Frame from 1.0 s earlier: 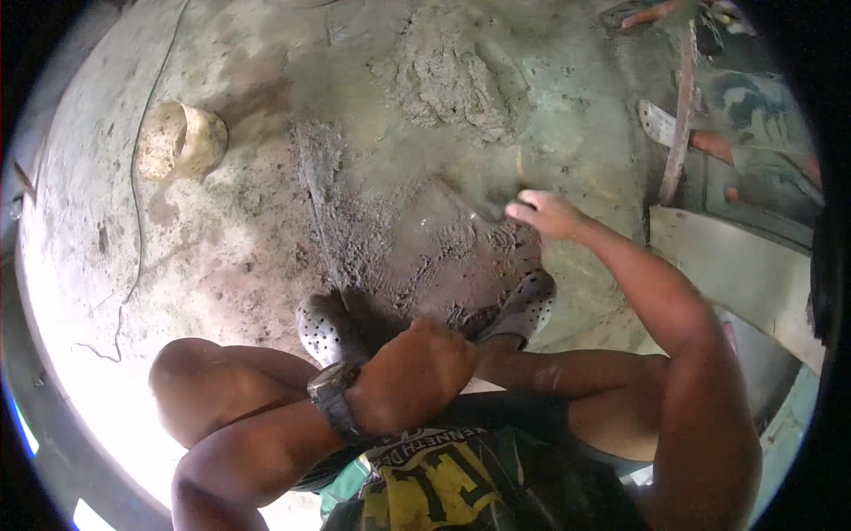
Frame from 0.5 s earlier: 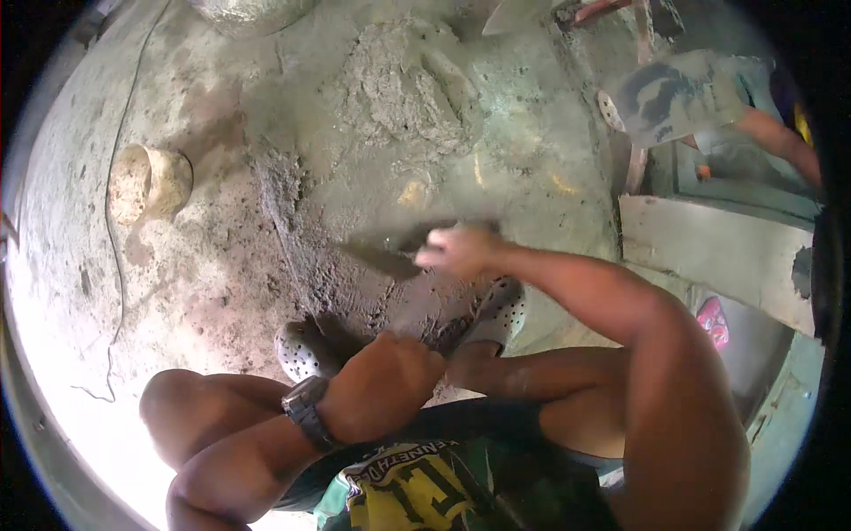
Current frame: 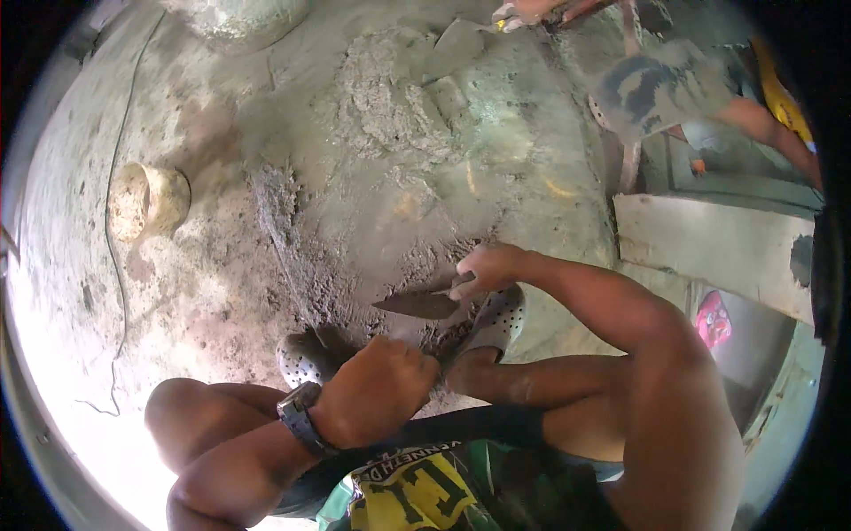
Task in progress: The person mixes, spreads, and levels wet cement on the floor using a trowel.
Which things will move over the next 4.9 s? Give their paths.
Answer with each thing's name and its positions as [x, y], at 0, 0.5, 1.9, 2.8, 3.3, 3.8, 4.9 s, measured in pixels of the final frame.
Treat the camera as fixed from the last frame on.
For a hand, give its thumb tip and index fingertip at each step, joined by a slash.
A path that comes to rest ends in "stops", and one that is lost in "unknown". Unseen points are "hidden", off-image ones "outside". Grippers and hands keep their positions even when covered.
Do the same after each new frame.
pointed metal trowel: [423, 304] [458, 210] [444, 202] [443, 206] [440, 210] [434, 220] [450, 106]
left hand: [414, 387]/[414, 379] [418, 394]/[414, 368] [410, 400]/[410, 369] [409, 392]/[408, 369] [414, 391]/[411, 370] [415, 398]/[412, 370] [421, 390]/[420, 355]
right hand: [458, 290]/[473, 270] [493, 211]/[512, 202] [474, 231]/[498, 219] [479, 234]/[504, 222] [479, 237]/[501, 223] [477, 237]/[506, 231] [488, 108]/[516, 110]

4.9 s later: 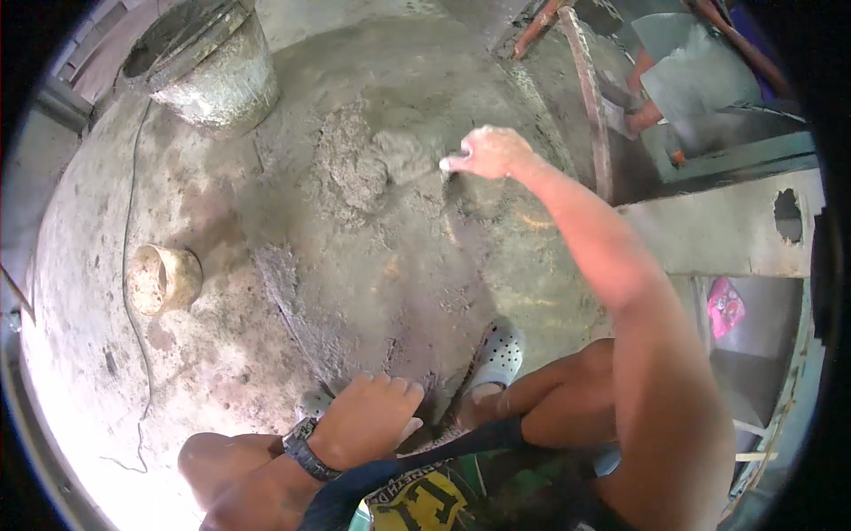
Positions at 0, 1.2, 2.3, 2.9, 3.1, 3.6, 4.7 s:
pointed metal trowel: [415, 170] [379, 190] [432, 156] [425, 197] [443, 163] [482, 167] [648, 355]
left hand: [419, 425]/[415, 395] [397, 428]/[395, 397] [399, 422]/[398, 390] [412, 431]/[409, 402] [407, 426]/[404, 392] [418, 419]/[416, 391] outside/[486, 521]
right hand: [447, 165]/[475, 159] [386, 187]/[390, 192] [417, 195]/[418, 205] [416, 221]/[417, 228] [411, 185]/[426, 190] [453, 176]/[457, 187] [645, 388]/[646, 365]

